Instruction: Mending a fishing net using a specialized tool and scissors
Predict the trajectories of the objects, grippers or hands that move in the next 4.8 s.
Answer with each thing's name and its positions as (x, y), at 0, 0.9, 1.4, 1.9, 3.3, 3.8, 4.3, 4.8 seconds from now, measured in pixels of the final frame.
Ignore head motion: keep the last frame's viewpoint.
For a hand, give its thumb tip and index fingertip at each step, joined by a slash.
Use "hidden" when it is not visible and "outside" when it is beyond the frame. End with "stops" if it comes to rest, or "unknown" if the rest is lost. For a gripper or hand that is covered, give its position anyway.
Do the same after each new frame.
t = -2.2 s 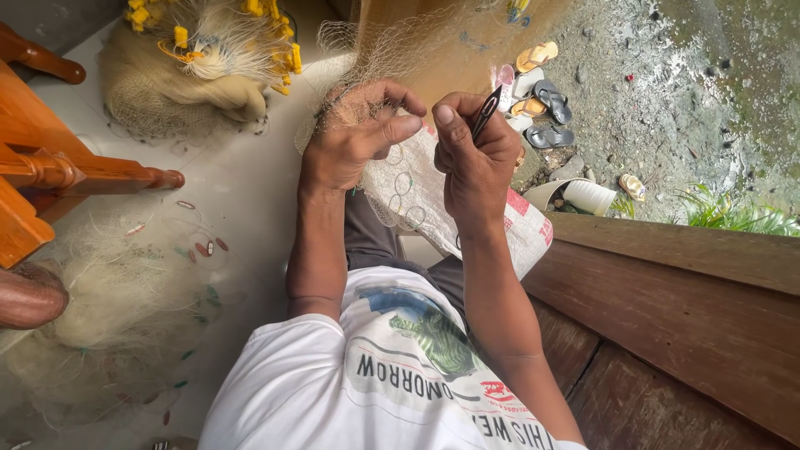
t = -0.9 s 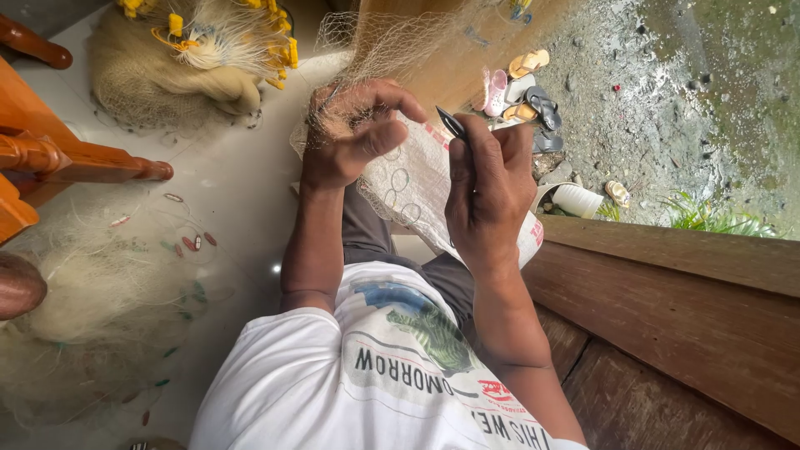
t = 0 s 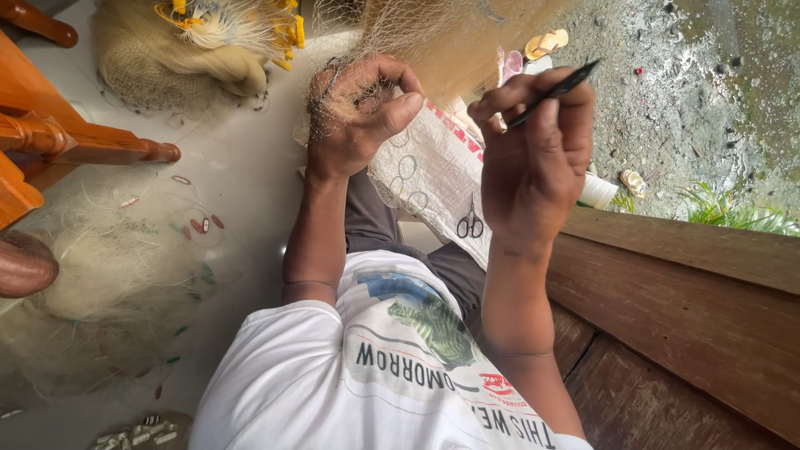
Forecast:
black netting needle: (550, 95) hidden hidden hidden (446, 97) (370, 264) (436, 149) (480, 200)
left hand: (415, 96)/(414, 98) (404, 93)/(404, 91) (402, 93)/(403, 90) (399, 93)/(399, 95) (430, 101)/(421, 101) (435, 101)/(431, 104) (429, 107)/(426, 106) (421, 96)/(416, 98)
right hand: (545, 108)/(546, 85) (734, 172)/(741, 178) unknown

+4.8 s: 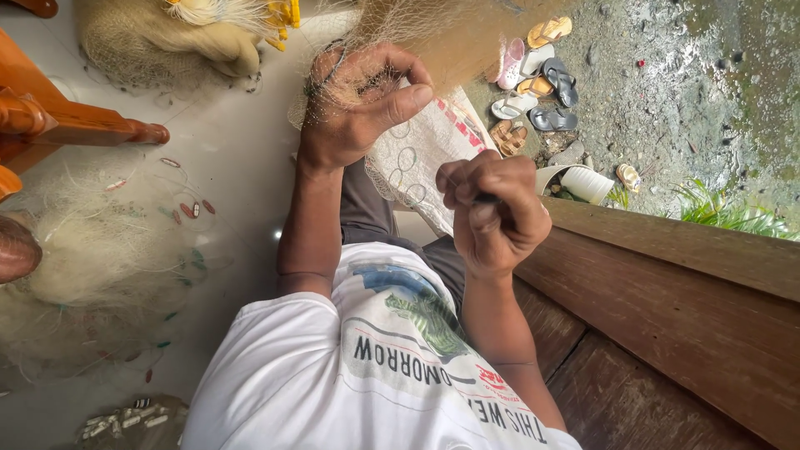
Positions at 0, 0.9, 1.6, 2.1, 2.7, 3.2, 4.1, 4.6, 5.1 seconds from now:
black netting needle: (488, 200) (615, 235) (518, 250) (570, 261) (594, 158) (498, 283) (443, 84) (454, 85) (465, 86)
fine mesh fishing net: (348, 80) (341, 80) (342, 76) (339, 78) (329, 63) (361, 77) (323, 49) (296, 53) (293, 52)
left hand: (428, 85)/(423, 87) (424, 83)/(420, 84) (421, 78)/(418, 81) (411, 83)/(412, 80) (393, 96)/(407, 84) (445, 103)/(447, 97) (386, 54)/(396, 58) (371, 45)/(377, 66) (369, 40)/(376, 64)
right hand: (479, 210)/(480, 181) (596, 223)/(597, 215) (496, 253)/(493, 250) (549, 271)/(544, 272) (586, 175)/(586, 172) (471, 296)/(461, 290) (454, 90)/(437, 63) (549, 131)/(548, 128) (470, 86)/(450, 84)

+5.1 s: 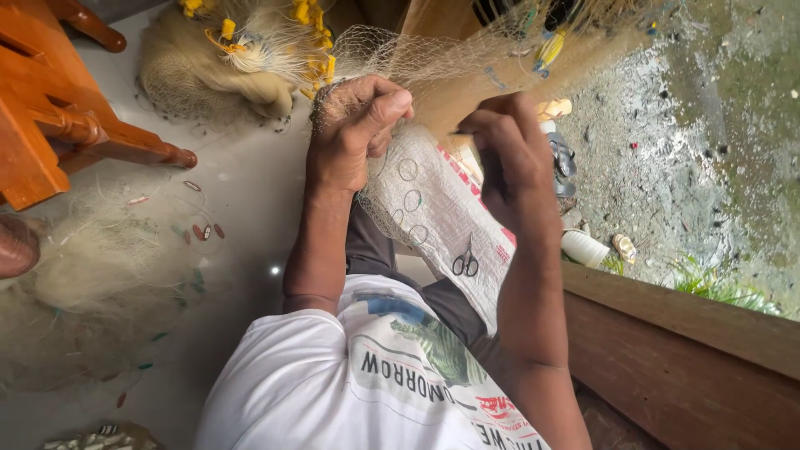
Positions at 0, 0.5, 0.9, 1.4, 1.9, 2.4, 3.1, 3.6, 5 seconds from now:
black netting needle: (475, 138) (464, 126) (455, 117) (440, 120) (424, 129) (432, 125) (442, 121) (441, 125) (527, 180)
fine mesh fishing net: (340, 100) (345, 102) (343, 102) (345, 109) (358, 111) (364, 110) (357, 110) (356, 112) (362, 109)
left hand: (401, 97)/(404, 116) (409, 104)/(410, 121) (407, 102)/(409, 122) (411, 107)/(412, 125) (424, 101)/(422, 120) (429, 103)/(427, 123) (424, 105)/(423, 124) (423, 108)/(421, 129) (418, 113)/(426, 120)
right hand: (479, 138)/(463, 136) (674, 255)/(642, 251) (447, 112)/(445, 108) (435, 124)/(443, 113) (424, 130)/(427, 119) (476, 153)/(473, 134) (442, 126)/(441, 115) (440, 130)/(446, 124) (513, 176)/(520, 159)

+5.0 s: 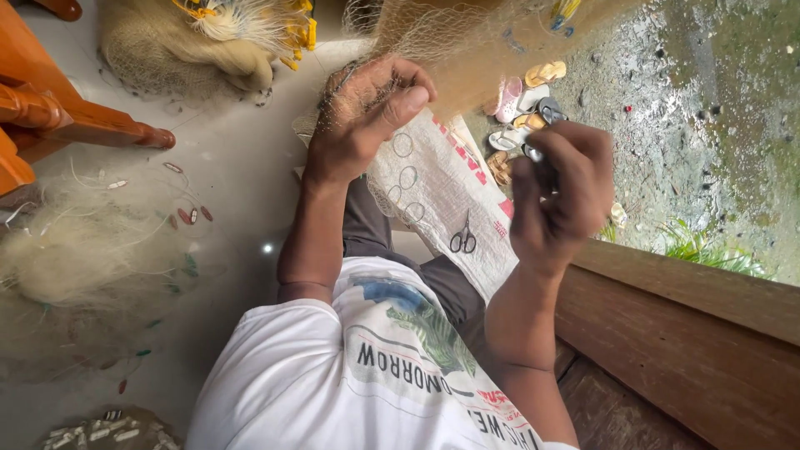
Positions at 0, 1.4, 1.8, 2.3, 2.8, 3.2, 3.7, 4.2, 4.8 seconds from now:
black netting needle: (540, 162) (442, 253) (447, 273) (456, 272) (528, 211) (474, 167) (452, 150) stops
fine mesh fishing net: (356, 87) (350, 109) (349, 113) (348, 122) (357, 118) (364, 114) (366, 104) (360, 114) (378, 116)
left hand: (419, 91)/(427, 97) (417, 129)/(414, 129) (413, 130)/(414, 133) (406, 128)/(403, 136) (419, 120)/(418, 127) (420, 116)/(422, 125) (425, 114)/(426, 120) (423, 124)/(424, 125) (445, 136)/(435, 133)
right hand: (525, 159)/(532, 140) (421, 243)/(419, 239) (431, 263)/(425, 261) (442, 265)/(435, 267) (520, 213)/(525, 194) (488, 179)/(484, 158) (458, 165)/(458, 131) (462, 166)/(470, 127) (462, 146)/(472, 99)

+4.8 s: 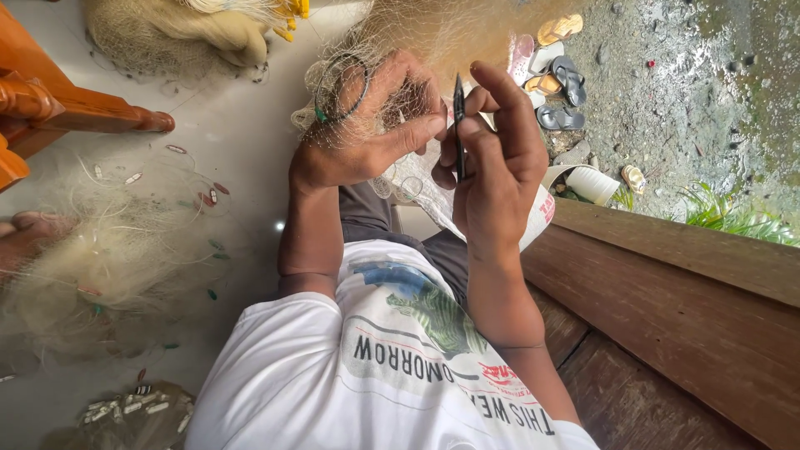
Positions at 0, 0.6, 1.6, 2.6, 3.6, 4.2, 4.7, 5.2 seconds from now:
black netting needle: (459, 125) (468, 93) hidden (529, 78) (559, 96) (527, 133) (505, 158) (711, 195)
left hand: (445, 115)/(434, 112) (440, 104)/(432, 100) (431, 113)/(418, 109) (433, 108)/(421, 108) (433, 109)/(425, 110) (434, 102)/(424, 107) (434, 102)/(421, 101) (431, 97)/(417, 97)
right hand: (465, 125)/(475, 70) (483, 76)/(485, 74) (758, 41)/(735, 96) (530, 87)/(527, 75) (562, 65)/(540, 70) (495, 133)/(475, 119) (460, 222)/(470, 209) (799, 243)/(747, 230)

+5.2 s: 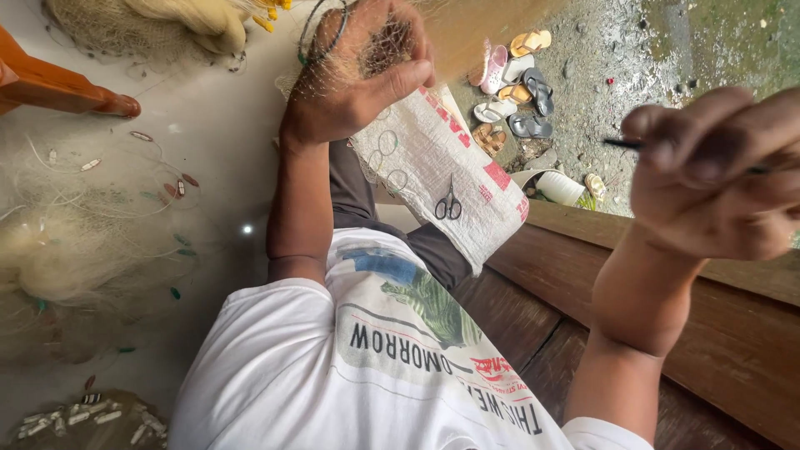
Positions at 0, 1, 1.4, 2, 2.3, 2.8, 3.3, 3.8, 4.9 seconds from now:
black netting needle: (681, 154) (657, 73) (658, 76) (704, 67) (718, 62) (645, 146) (485, 214) (650, 66) (621, 94)
fine mesh fishing net: (360, 53) (357, 58) (357, 61) (353, 62) (350, 63) (346, 62) (351, 69) (366, 70) (395, 49)
left hand: (428, 64)/(416, 62) (419, 68)/(414, 71) (423, 71)/(415, 73) (430, 76)/(414, 75) (430, 78)/(416, 78) (412, 80)/(403, 75) (418, 78)/(411, 76) (421, 83)/(425, 75) (462, 80)/(451, 76)
right hand: (755, 191)/(712, 183) (638, 30)/(629, 48) (635, 28)/(627, 46) (654, 31)/(659, 29) (671, 26)/(677, 22) (596, 134)/(595, 138) (461, 206)/(455, 202) (616, 67)/(613, 74) (599, 93)/(598, 90)

